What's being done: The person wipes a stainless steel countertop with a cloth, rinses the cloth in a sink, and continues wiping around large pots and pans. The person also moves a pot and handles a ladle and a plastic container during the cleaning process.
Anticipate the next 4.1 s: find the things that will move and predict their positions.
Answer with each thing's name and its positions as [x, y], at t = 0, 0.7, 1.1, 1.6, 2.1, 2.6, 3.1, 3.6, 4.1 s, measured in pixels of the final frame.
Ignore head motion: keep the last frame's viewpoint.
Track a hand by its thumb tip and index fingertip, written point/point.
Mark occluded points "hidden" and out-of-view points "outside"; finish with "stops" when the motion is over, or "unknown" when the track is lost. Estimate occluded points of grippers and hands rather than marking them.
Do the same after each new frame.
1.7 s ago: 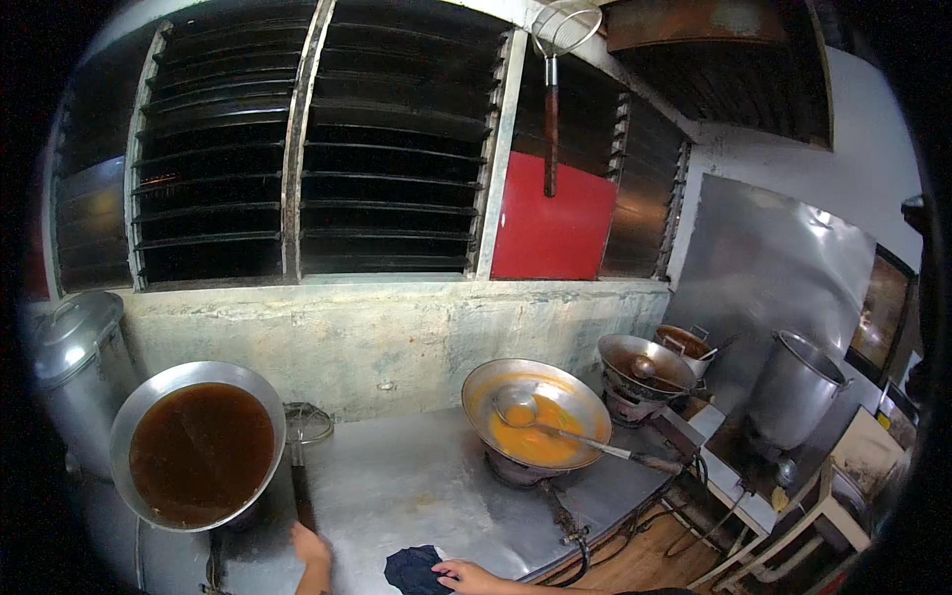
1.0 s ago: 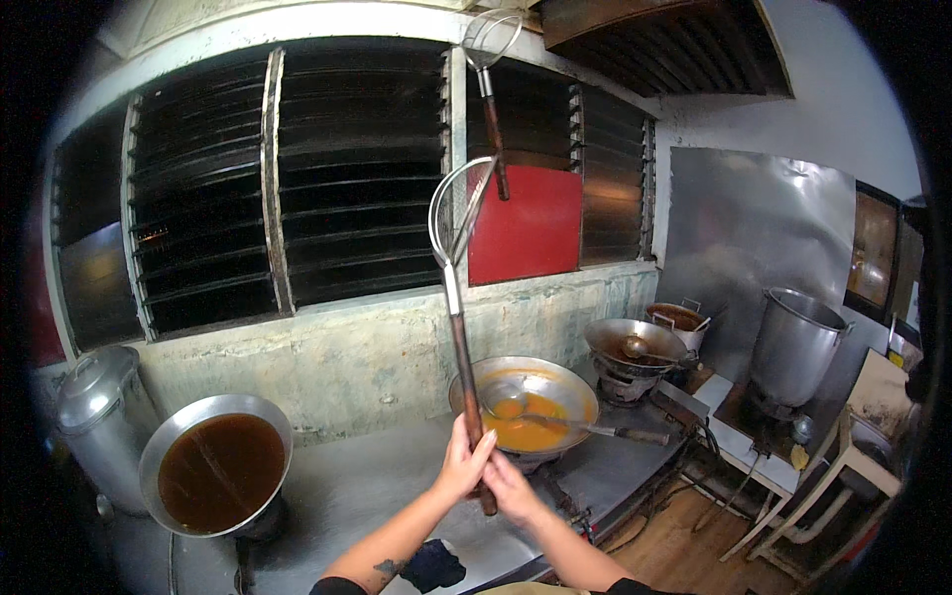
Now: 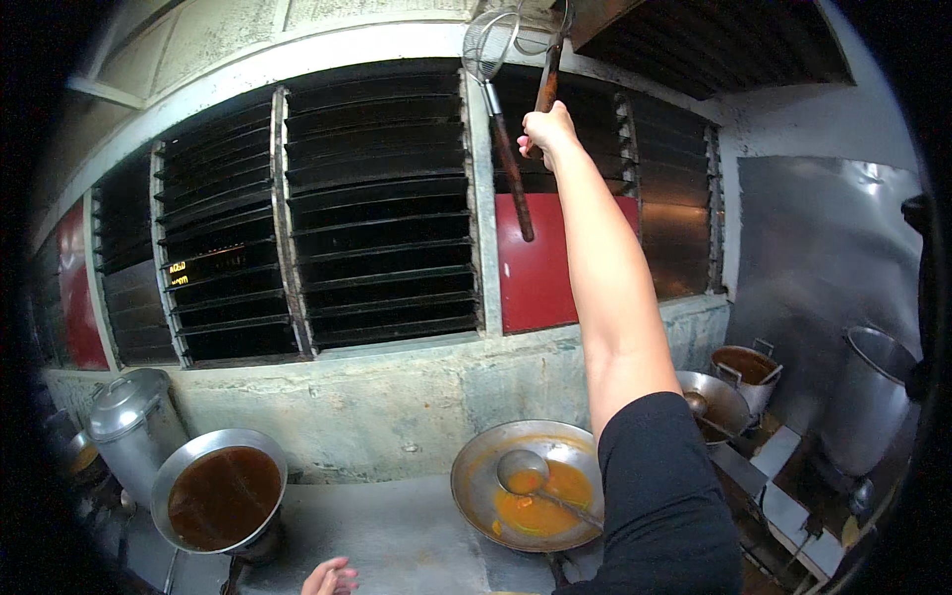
wire mesh strainer with wooden handle: [552, 57] [517, 168] hidden hidden hidden hidden hidden hidden hidden
navy and white cleaning cloth: outside outside outside outside outside outside outside [491, 568] outside
left hand: [337, 571]/[348, 558] outside outside unknown
right hand: [528, 123]/[540, 113] [495, 217]/[527, 195] [399, 522]/[396, 515] outside outside outside outside/[503, 590] [475, 572]/[477, 552] outside/[468, 584]

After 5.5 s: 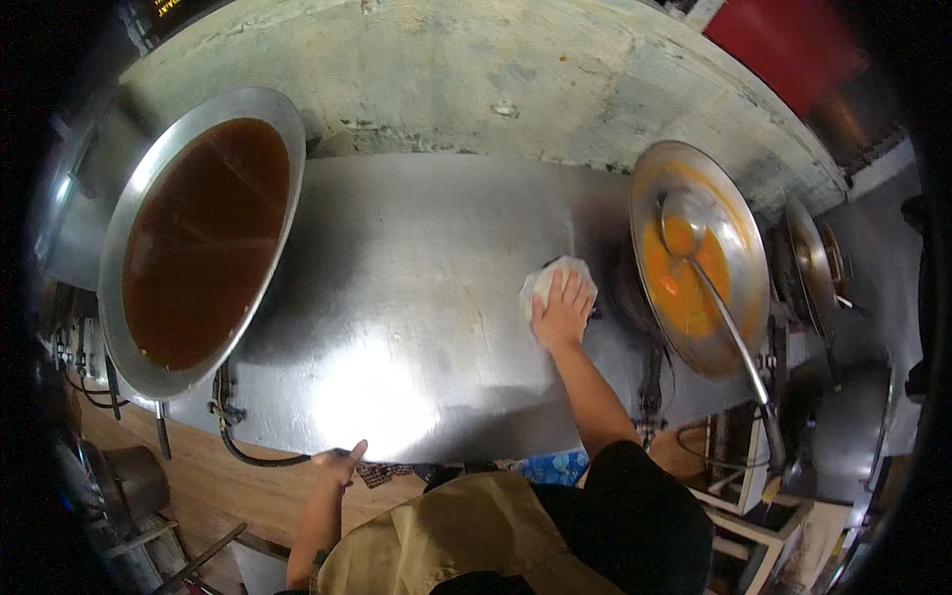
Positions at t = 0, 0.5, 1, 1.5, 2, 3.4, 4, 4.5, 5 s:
navy and white cleaning cloth: [558, 293] [454, 171] [335, 309] [487, 264] [388, 314] [517, 221] [511, 236] [520, 168] [523, 175]
left hand: [362, 438]/[353, 462] [371, 446]/[366, 467] [384, 423]/[358, 437] [372, 432]/[361, 437] [373, 440]/[348, 445] [370, 448]/[348, 451] [370, 447]/[347, 455] [370, 452]/[358, 460] [378, 456]/[331, 446]
right hand: [539, 299]/[562, 271] [428, 178]/[442, 152] [342, 325]/[321, 320] [492, 268]/[488, 258] [385, 332]/[376, 311] [504, 236]/[504, 214] [498, 267]/[506, 251] [494, 180]/[518, 164] [500, 187]/[514, 168]

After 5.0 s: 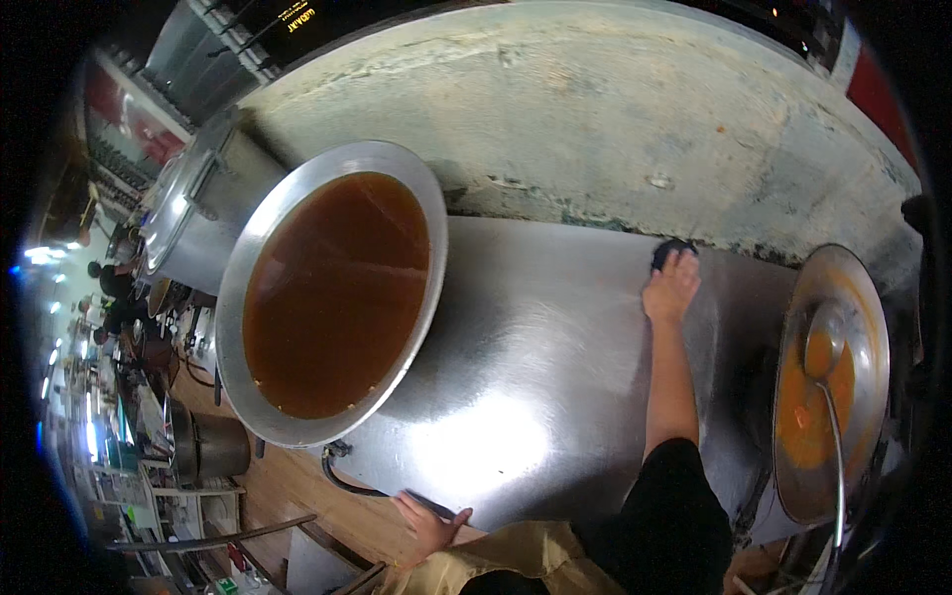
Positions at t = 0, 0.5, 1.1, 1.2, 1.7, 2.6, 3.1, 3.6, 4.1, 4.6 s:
navy and white cleaning cloth: [674, 257] [460, 259] [676, 324] [671, 291] [412, 472] [583, 398] [632, 396] [582, 443] [612, 329] [597, 409]
left hand: [471, 512]/[428, 492] [488, 515]/[430, 487] [469, 516]/[417, 496] [465, 522]/[415, 501] [445, 544]/[406, 522] [450, 576]/[428, 553] [467, 570]/[443, 545] [468, 568]/[444, 544] [446, 573]/[415, 551] [440, 568]/[418, 546]
right hand: [649, 268]/[665, 248] [470, 289]/[458, 263] [660, 347]/[674, 315] [654, 310]/[665, 281] [427, 484]/[410, 472] [567, 423]/[575, 394] [613, 419]/[614, 392] [594, 465]/[587, 441] [597, 358]/[596, 332] [596, 436]/[584, 412]

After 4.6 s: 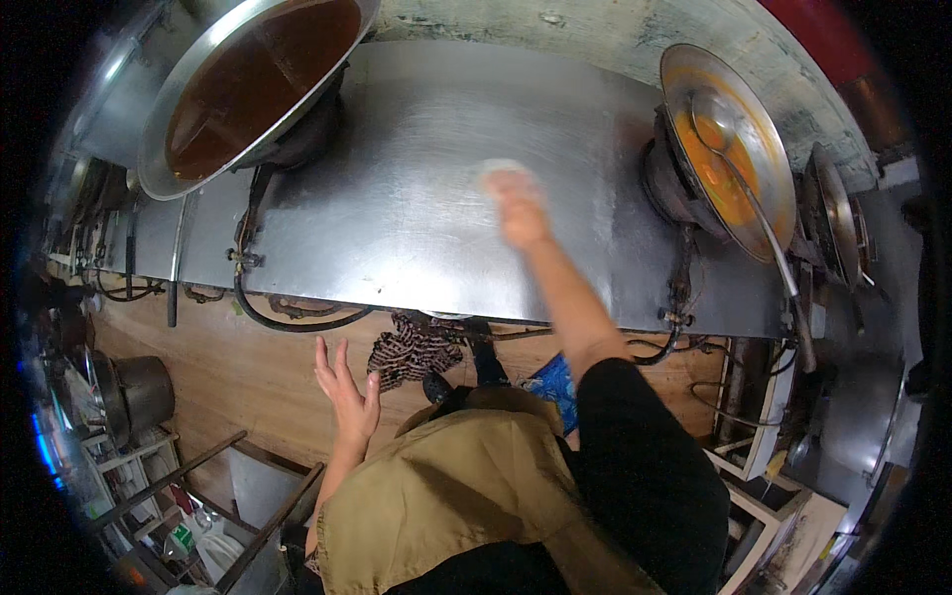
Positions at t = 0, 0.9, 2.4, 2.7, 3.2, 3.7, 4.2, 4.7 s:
navy and white cleaning cloth: [506, 180] [287, 275] [390, 267] [488, 94] [373, 67] [346, 160] [386, 133] [278, 319]
left hand: [372, 372]/[343, 341] [340, 443]/[305, 423] [340, 411]/[308, 393] [350, 410]/[322, 397] [352, 437]/[325, 435] [356, 423]/[329, 416] [307, 430]/[284, 422] [287, 404]/[267, 389]
right hand: [508, 208]/[494, 184] [299, 302]/[283, 278] [418, 281]/[385, 275] [485, 113]/[479, 96] [370, 86]/[353, 76] [358, 182]/[332, 168] [382, 159]/[365, 145] [292, 317]/[283, 310]

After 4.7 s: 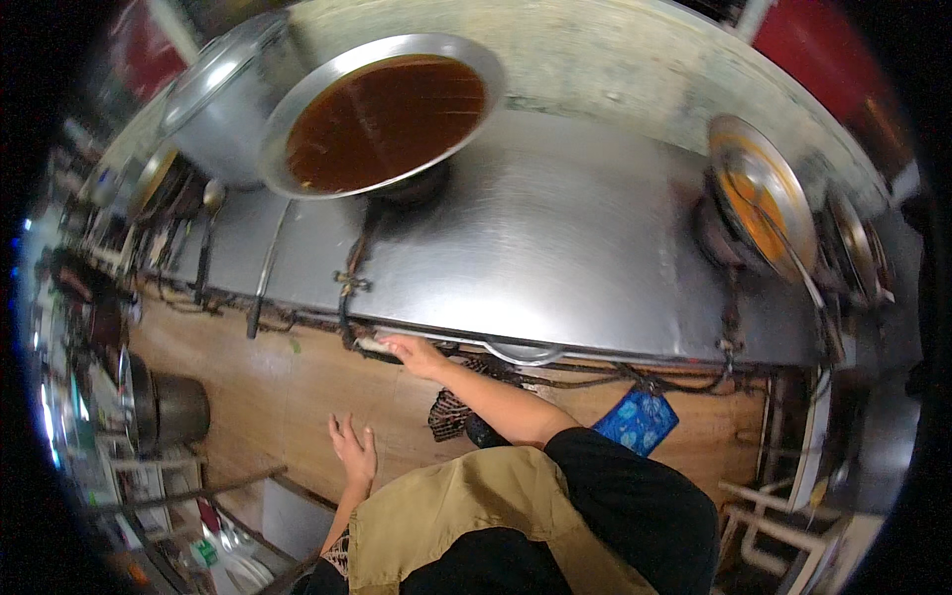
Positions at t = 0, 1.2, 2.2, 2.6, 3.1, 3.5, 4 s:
navy and white cleaning cloth: [376, 347] outside outside [791, 589] [786, 584] [786, 582] [794, 575]
left hand: [368, 432]/[348, 416] [683, 502]/[686, 487] [770, 593]/[764, 589] [806, 584]/[807, 579] [793, 576]/[785, 570] [789, 576]/[780, 577] [785, 580]/[783, 573]
right hand: [391, 346]/[381, 340] outside outside [793, 591]/[791, 591] [796, 583]/[793, 584] [799, 581]/[792, 581] [803, 576]/[802, 576]

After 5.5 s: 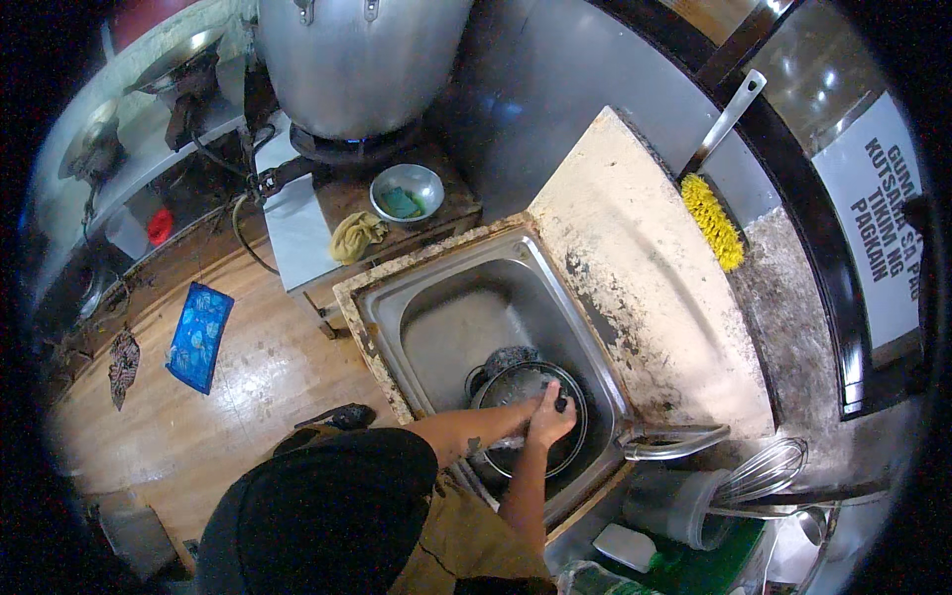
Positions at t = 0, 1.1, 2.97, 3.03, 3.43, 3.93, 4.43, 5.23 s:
navy and white cleaning cloth: [547, 405] [570, 388] [543, 5] [544, 4] [483, 90] [518, 16] [469, 139] [482, 147]
left hand: [556, 413]/[546, 394] [560, 414]/[549, 392] [388, 281]/[403, 262] [389, 283]/[406, 263] [373, 279]/[383, 263] [337, 278]/[346, 264] [317, 293]/[321, 281] [309, 296]/[314, 287]
right hand: [554, 385]/[561, 396] [599, 388]/[581, 383] [541, 22]/[538, 13] [530, 10]/[531, 2] [480, 106]/[477, 86] [515, 46]/[512, 15] [463, 155]/[462, 139] [481, 166]/[480, 148]

